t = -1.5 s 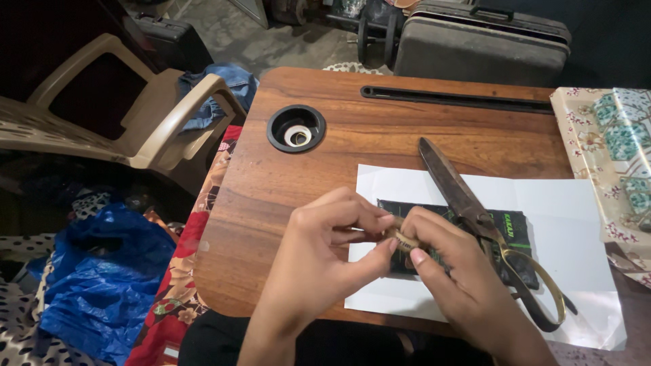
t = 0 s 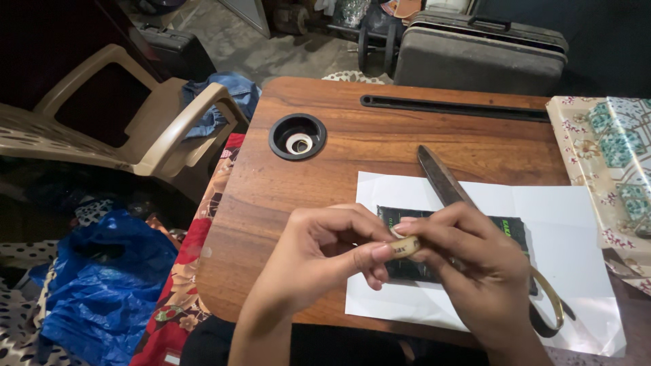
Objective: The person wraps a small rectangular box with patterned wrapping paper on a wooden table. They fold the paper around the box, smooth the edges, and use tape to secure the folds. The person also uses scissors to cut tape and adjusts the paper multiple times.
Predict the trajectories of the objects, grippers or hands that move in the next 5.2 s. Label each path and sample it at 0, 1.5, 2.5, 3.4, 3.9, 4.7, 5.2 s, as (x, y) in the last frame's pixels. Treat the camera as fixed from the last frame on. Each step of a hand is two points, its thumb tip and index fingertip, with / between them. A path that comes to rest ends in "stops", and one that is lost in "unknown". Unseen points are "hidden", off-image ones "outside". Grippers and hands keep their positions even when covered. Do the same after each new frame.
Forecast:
small roll of clear tape: (403, 243) (399, 224) (397, 239) (414, 246) (406, 248) (410, 239) (407, 241)
left hand: (386, 251)/(392, 247) (401, 246)/(408, 231) (405, 248)/(407, 226) (398, 254)/(404, 254) (403, 262)/(406, 252) (402, 260)/(416, 239) (395, 261)/(417, 242)
right hand: (413, 254)/(406, 222) (420, 245)/(411, 206) (420, 256)/(412, 217) (429, 253)/(416, 223) (425, 265)/(406, 220) (425, 266)/(407, 206) (423, 260)/(409, 216)

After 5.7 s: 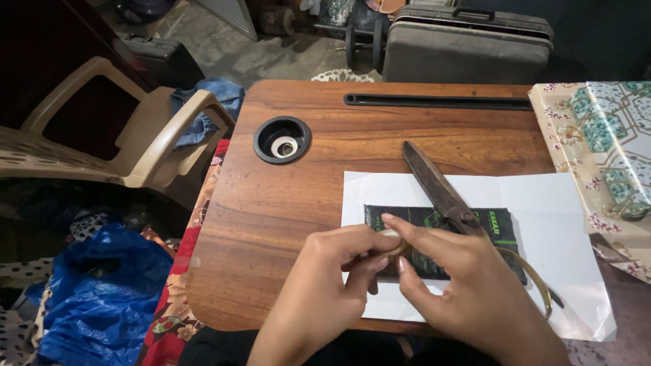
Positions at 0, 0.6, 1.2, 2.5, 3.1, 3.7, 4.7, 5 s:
small roll of clear tape: (392, 243) (392, 250) (397, 249) (396, 247) (394, 231) (381, 239) (389, 304) (386, 307)
left hand: (384, 259)/(399, 241) (384, 265)/(400, 252) (379, 252)/(383, 260) (376, 257)/(389, 253) (387, 251)/(398, 234) (378, 268)/(396, 247) (368, 322)/(382, 323) (368, 321)/(377, 318)
right hand: (399, 270)/(384, 215) (407, 263)/(390, 226) (402, 257)/(386, 228) (409, 250)/(394, 222) (422, 256)/(409, 199) (411, 267)/(390, 216) (400, 309)/(383, 276) (398, 308)/(382, 274)

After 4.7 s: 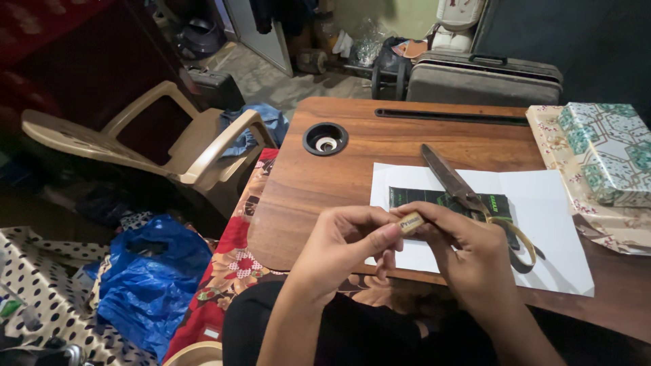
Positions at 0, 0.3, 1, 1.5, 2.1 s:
small roll of clear tape: (408, 223) (406, 225) (406, 220) (389, 211) (389, 212)
left hand: (394, 229)/(402, 234) (393, 231)/(399, 232) (403, 237)/(405, 228) (396, 228)/(393, 217) (389, 229)/(390, 218)
right hand: (415, 230)/(404, 206) (414, 230)/(404, 204) (420, 226)/(416, 185) (409, 224)/(409, 209) (404, 220)/(403, 205)

